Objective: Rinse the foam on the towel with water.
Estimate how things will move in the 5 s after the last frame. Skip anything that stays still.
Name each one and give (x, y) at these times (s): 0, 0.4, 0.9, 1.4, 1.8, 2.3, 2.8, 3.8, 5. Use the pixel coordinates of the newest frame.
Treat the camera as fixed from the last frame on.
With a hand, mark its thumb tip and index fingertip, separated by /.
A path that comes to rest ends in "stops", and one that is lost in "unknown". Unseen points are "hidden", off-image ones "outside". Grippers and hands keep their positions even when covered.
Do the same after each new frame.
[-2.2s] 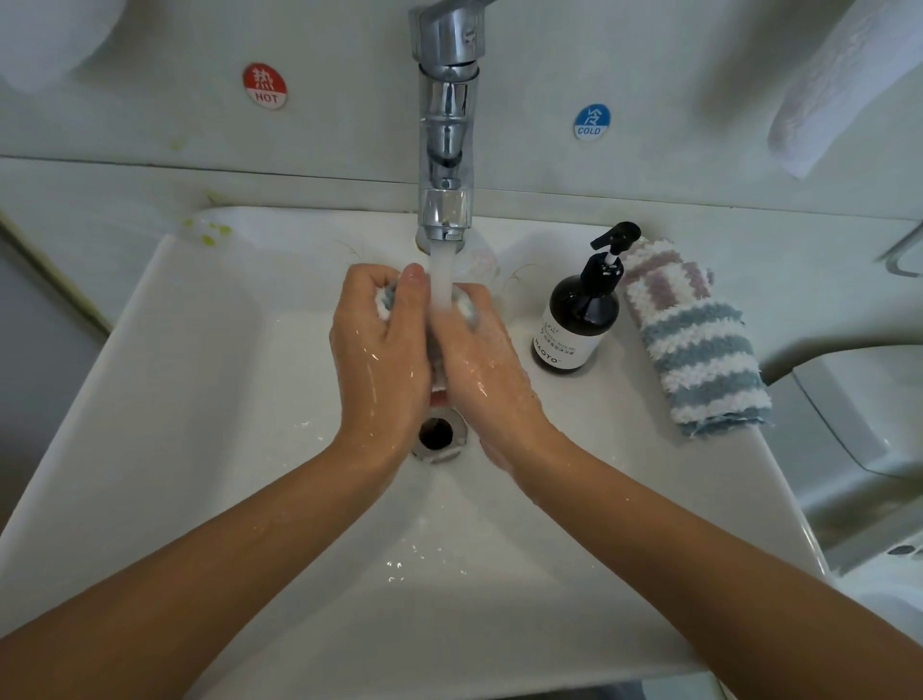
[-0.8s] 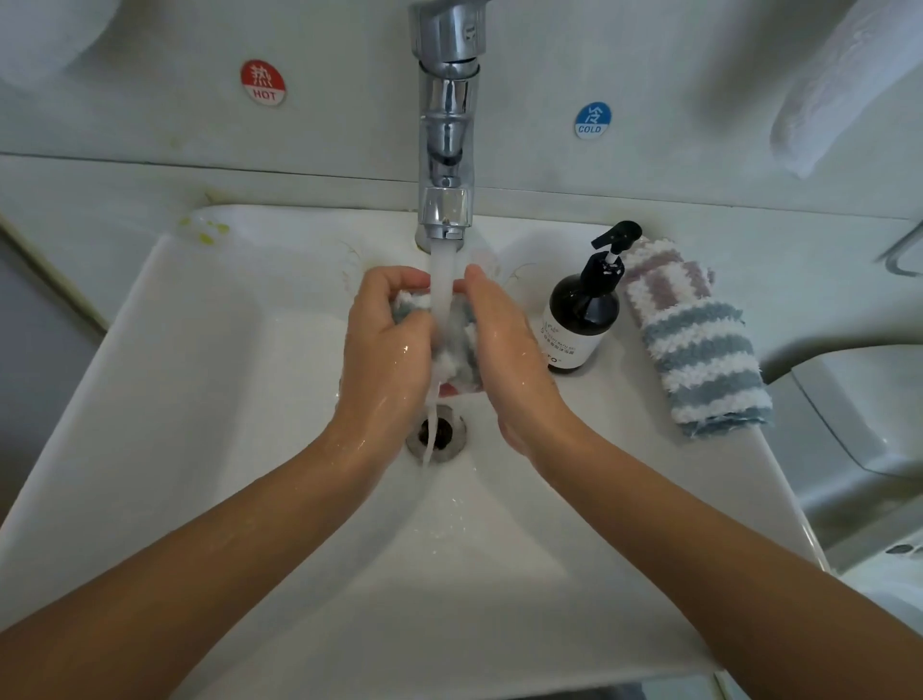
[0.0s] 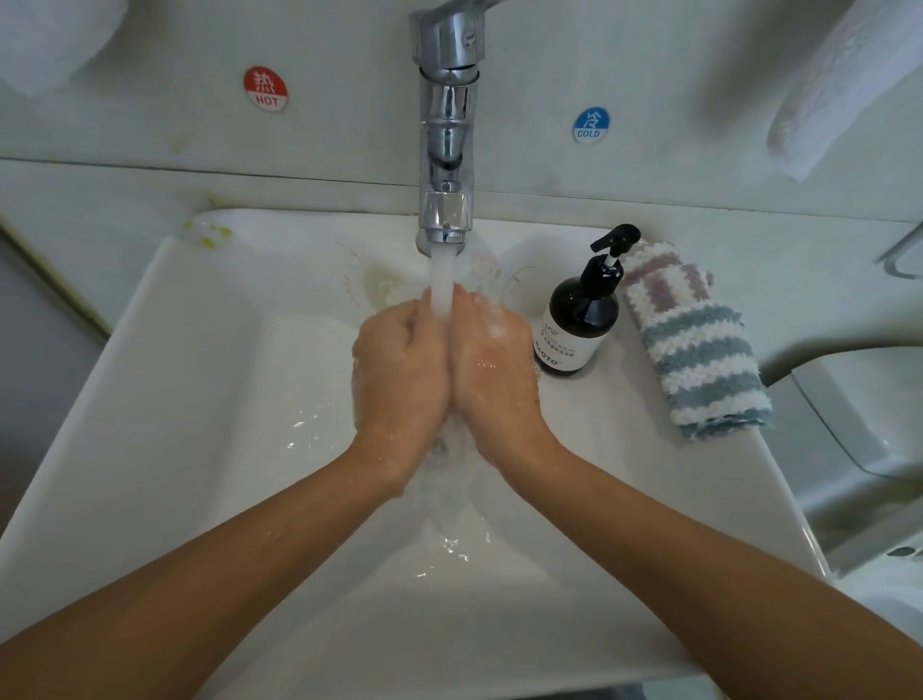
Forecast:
blue and white striped towel: (440, 339) (455, 325) (441, 318) (419, 319) (435, 320) (441, 343) (449, 336) (416, 311) (429, 315)
left hand: (436, 280)/(445, 349) (434, 264)/(445, 288) (419, 296)/(412, 260) (421, 295)/(422, 298) (407, 282)/(416, 282) (418, 280)/(447, 317) (443, 277)/(449, 283) (383, 296)/(386, 255) (392, 261)/(412, 284)
right hand: (448, 281)/(438, 335) (474, 269)/(461, 287) (445, 294)/(445, 294) (440, 303)/(436, 336) (431, 290)/(427, 304) (446, 285)/(414, 333) (451, 285)/(435, 302) (421, 294)/(432, 276) (436, 295)/(444, 271)

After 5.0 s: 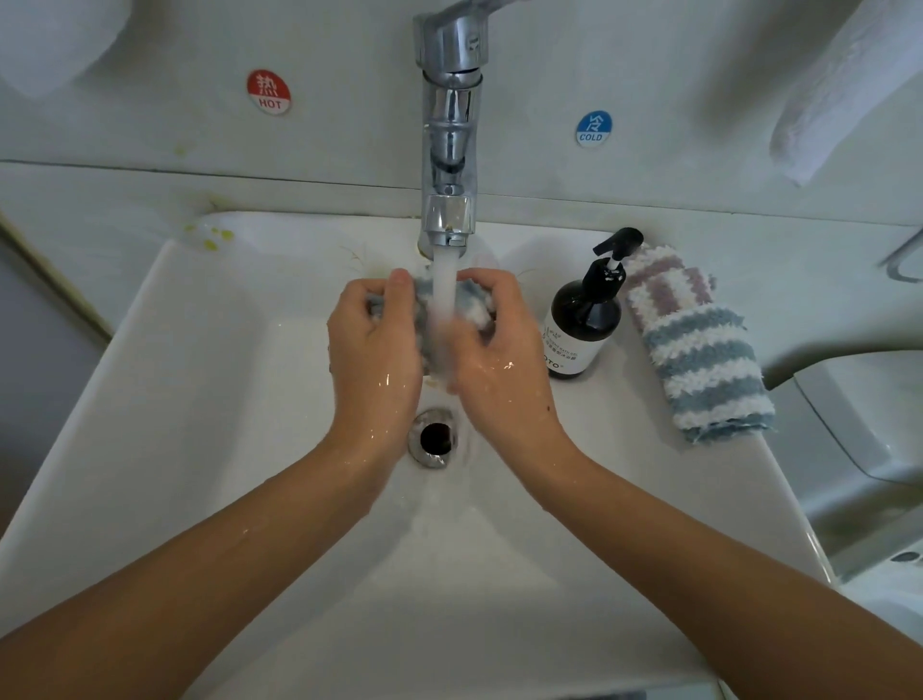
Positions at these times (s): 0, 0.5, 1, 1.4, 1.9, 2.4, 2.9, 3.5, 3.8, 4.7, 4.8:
blue and white striped towel: (431, 318) (462, 333) (437, 319) (436, 329) (424, 319) (463, 324) (441, 334) (417, 305) (431, 314) (426, 307) (434, 308)
left hand: (395, 264)/(414, 287) (457, 273)/(463, 292) (414, 278)/(440, 317) (404, 272)/(441, 320) (384, 269)/(395, 258) (445, 252)/(452, 278) (439, 280)/(460, 336) (381, 256)/(401, 284) (412, 275)/(420, 287) (403, 266)/(425, 282) (421, 273)/(444, 292)
right hand: (438, 298)/(447, 274) (484, 267)/(465, 299) (429, 290)/(429, 311) (431, 287)/(418, 321) (427, 299)/(448, 242) (497, 267)/(474, 306) (446, 286)/(427, 335) (398, 301)/(411, 278) (430, 299)/(443, 283) (426, 280)/(416, 292) (434, 275)/(422, 295)

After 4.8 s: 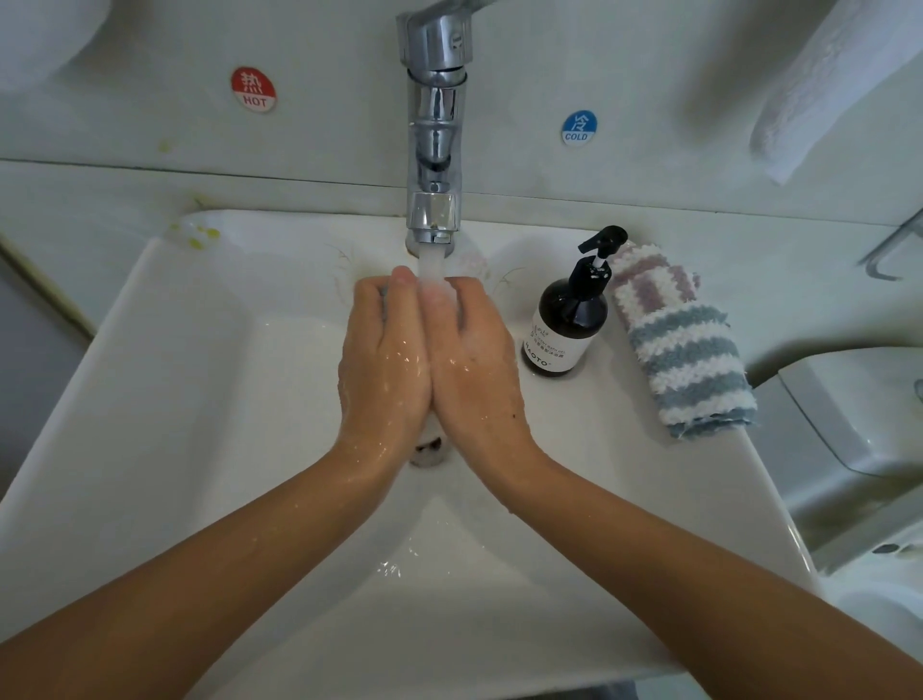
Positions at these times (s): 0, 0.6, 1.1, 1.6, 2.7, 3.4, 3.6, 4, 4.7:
blue and white striped towel: (421, 306) (425, 336) (453, 371) (442, 365) hidden hidden hidden hidden (442, 356)
chrome faucet lever handle: (447, 23) (447, 23) (447, 23) (458, 25) (467, 32) stops
left hand: (407, 271)/(430, 290) (411, 288)/(428, 339) (438, 302)/(442, 349) (428, 292)/(437, 336) (413, 296)/(445, 345) (426, 287)/(456, 333) (426, 289)/(453, 346) (418, 312)/(435, 360) (444, 284)/(435, 317)
right hand: (420, 273)/(409, 293) (445, 294)/(431, 338) (525, 121)/(561, 45) (536, 102)/(509, 5) (435, 296)/(428, 362) (443, 279)/(430, 344) (453, 286)/(442, 347) (449, 292)/(447, 351) (445, 313)/(465, 320)

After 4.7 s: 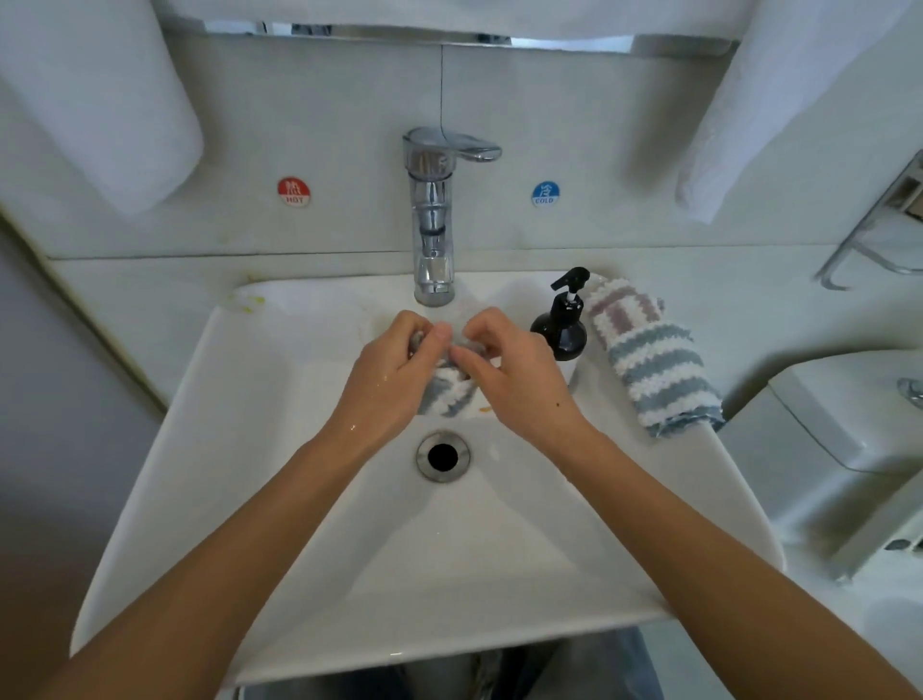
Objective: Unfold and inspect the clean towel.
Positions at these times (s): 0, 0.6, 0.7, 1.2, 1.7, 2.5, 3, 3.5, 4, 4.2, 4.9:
blue and white striped towel: (448, 380) (453, 357) (465, 343) (475, 337) (452, 357) (428, 371) (466, 397) (459, 385) (456, 389) (454, 402) (443, 392)
left hand: (446, 323)/(441, 349) (459, 344)/(438, 353) (461, 338)/(450, 325) (472, 305)/(448, 312) (454, 281)/(460, 302) (369, 274)/(337, 312) (360, 400)/(355, 404) (388, 343)/(382, 324) (346, 366)/(396, 341) (352, 347)/(384, 345) (346, 377)/(350, 331)
right hand: (449, 346)/(464, 350) (473, 299)/(485, 309) (481, 285)/(493, 301) (464, 270)/(470, 254) (462, 322)/(468, 284) (543, 360)/(580, 363) (560, 298)/(535, 331) (559, 301)/(540, 327) (545, 354)/(536, 350) (550, 337)/(546, 348) (527, 363)/(530, 339)

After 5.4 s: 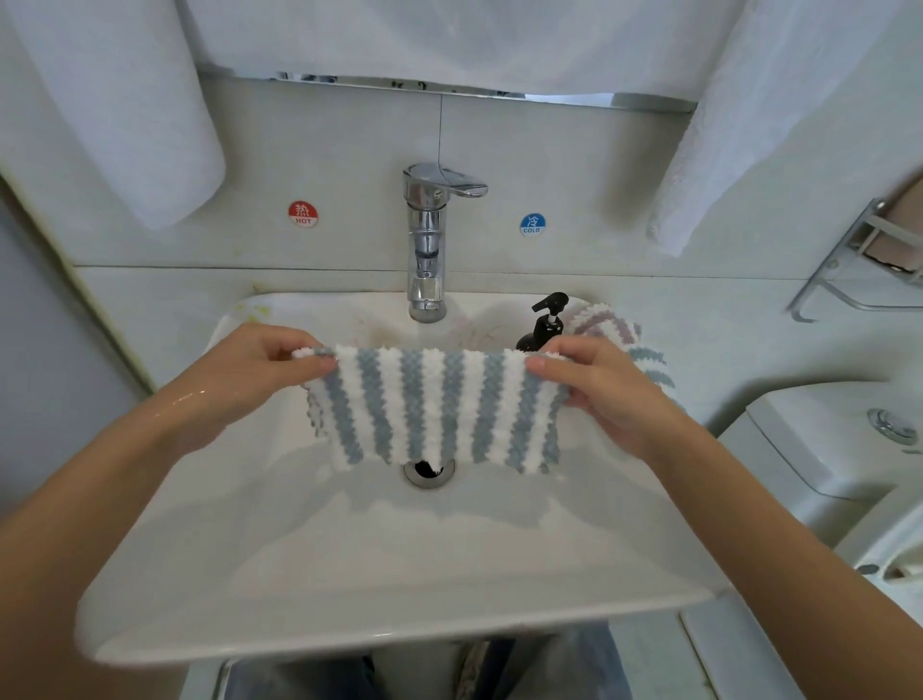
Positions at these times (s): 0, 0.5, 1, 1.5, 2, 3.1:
blue and white striped towel: (434, 406) (458, 415) (479, 398) (507, 421) (584, 430) (651, 414)
left hand: (342, 365)/(344, 372) (423, 381)/(429, 382) (454, 426)/(515, 374) (469, 390)/(474, 376) (542, 392)/(520, 398) (682, 448)/(652, 365)
right hand: (521, 364)/(530, 379) (486, 374)/(488, 395) (458, 390)/(470, 373) (514, 381)/(509, 383) (603, 377)/(615, 397) (643, 415)/(653, 360)

